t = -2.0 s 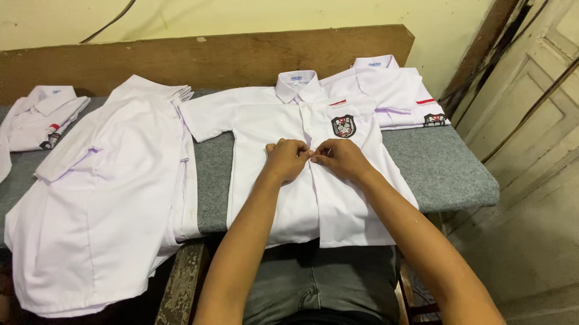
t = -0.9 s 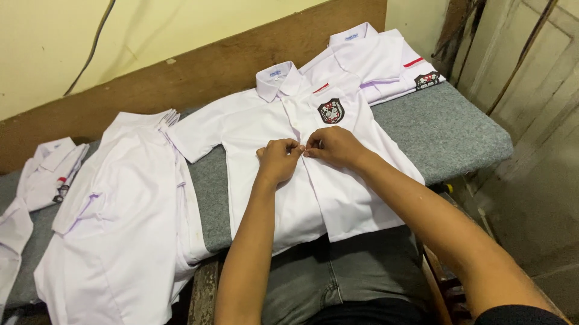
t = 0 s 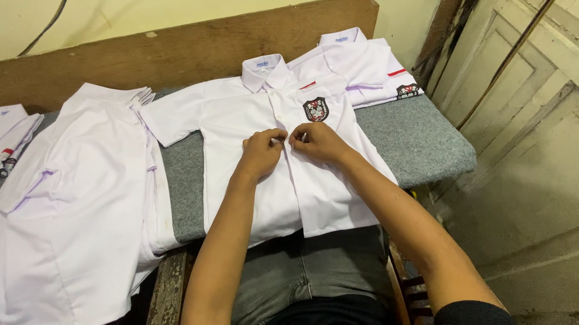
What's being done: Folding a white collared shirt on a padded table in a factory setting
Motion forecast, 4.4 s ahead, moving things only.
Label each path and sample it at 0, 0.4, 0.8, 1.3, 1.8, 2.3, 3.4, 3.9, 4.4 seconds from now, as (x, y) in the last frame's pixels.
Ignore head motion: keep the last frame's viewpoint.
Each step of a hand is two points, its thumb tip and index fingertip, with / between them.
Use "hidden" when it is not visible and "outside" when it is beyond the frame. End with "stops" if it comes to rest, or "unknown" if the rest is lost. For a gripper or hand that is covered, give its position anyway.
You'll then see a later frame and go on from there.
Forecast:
left hand: (279, 143)/(289, 138) (287, 149)/(292, 142) (289, 148)/(291, 146) (290, 148)/(290, 145) (289, 150)/(289, 143) (288, 146)/(287, 139) (291, 149)/(289, 146) stops

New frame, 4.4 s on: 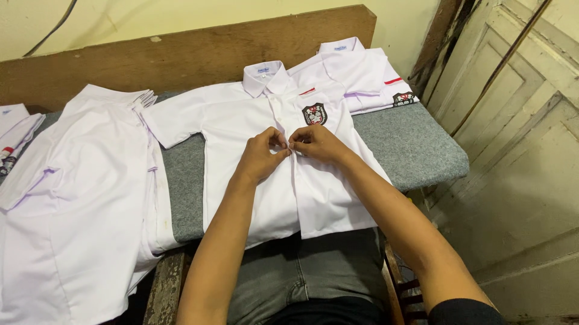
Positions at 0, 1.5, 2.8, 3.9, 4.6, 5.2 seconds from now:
left hand: (288, 155)/(284, 146) (283, 148)/(279, 145) (285, 148)/(281, 143) (284, 144)/(266, 129) (280, 148)/(264, 124) (282, 150)/(267, 123)
right hand: (292, 145)/(288, 146) (289, 150)/(287, 146) (291, 154)/(290, 146) (287, 153)/(287, 143) stops

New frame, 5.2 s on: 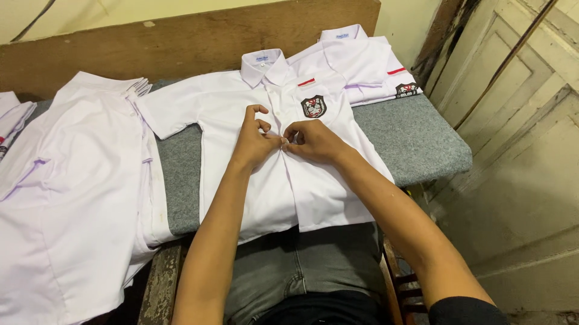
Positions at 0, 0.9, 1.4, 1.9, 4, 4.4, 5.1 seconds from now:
left hand: (282, 141)/(267, 113) (280, 145)/(270, 115) (294, 161)/(280, 162) (298, 180)/(281, 191) (319, 245)/(312, 229) (300, 225)/(298, 220) (305, 231)/(306, 243)
right hand: (287, 148)/(287, 140) (286, 143)/(282, 138) (298, 133)/(288, 127) (279, 80)/(277, 74) (282, 82)/(279, 71) (291, 179)/(295, 164) (292, 180)/(306, 180)

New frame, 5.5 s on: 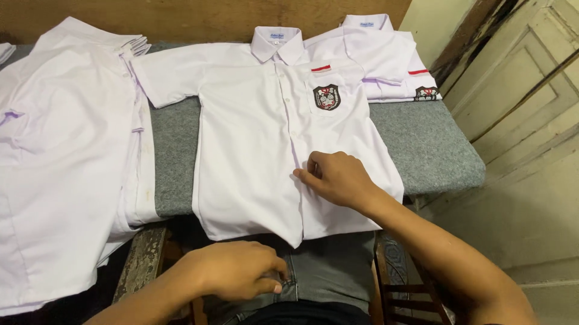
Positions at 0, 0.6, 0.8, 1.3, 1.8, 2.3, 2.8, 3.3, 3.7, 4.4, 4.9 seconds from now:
left hand: (282, 291)/(287, 282) (303, 182)/(301, 174) (302, 182)/(302, 175) (299, 176)/(300, 174) (299, 181)/(298, 177) (300, 179)/(294, 167) (300, 179)/(297, 173) (300, 181)/(300, 172) (299, 182)/(299, 177) (302, 179)/(297, 171) (300, 181)/(299, 175)
right hand: (299, 171)/(316, 178) (305, 173)/(313, 178) (304, 174)/(313, 178) (310, 172)/(316, 178) (308, 176)/(311, 178) (304, 177)/(305, 177) (305, 176)/(306, 177) (307, 177)/(306, 176) (305, 177)/(308, 175) (308, 175)/(307, 175) (316, 171)/(305, 172)

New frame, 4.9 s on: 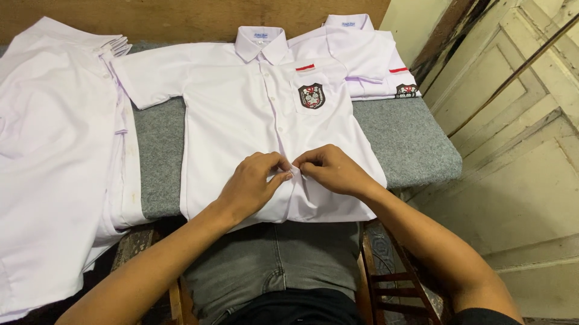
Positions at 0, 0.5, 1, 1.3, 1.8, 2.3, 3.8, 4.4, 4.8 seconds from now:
left hand: (288, 177)/(286, 172) (286, 176)/(283, 169) (284, 172)/(281, 164) (284, 172)/(280, 164) (285, 171)/(280, 162) (284, 171)/(280, 160) (279, 167)/(274, 154) (285, 171)/(284, 155) (279, 171)/(272, 153)
right hand: (303, 167)/(292, 169) (294, 176)/(292, 170) (294, 178)/(292, 171) (292, 175)/(291, 171) (293, 175)/(290, 171) (292, 173)/(289, 171) (292, 175)/(288, 167) (291, 178)/(291, 173) (292, 173)/(292, 172)

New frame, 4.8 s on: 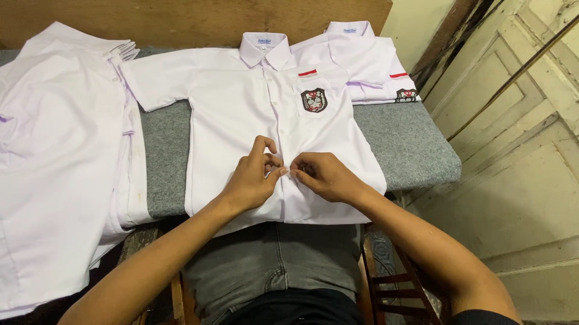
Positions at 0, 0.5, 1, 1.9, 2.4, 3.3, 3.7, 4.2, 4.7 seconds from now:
left hand: (281, 172)/(275, 154) (289, 193)/(286, 170) (298, 208)/(299, 210) (306, 202)/(307, 212) (308, 208)/(309, 218) (209, 215)/(185, 242) (199, 241)/(203, 256) (278, 297)/(265, 268) (291, 234)/(280, 223)
right hand: (294, 174)/(294, 174) (296, 171)/(295, 172) (311, 179)/(308, 170) (268, 65)/(270, 60) (267, 64)/(265, 58) (363, 200)/(383, 183) (381, 207)/(398, 200) (329, 227)/(315, 214) (308, 225)/(300, 212)

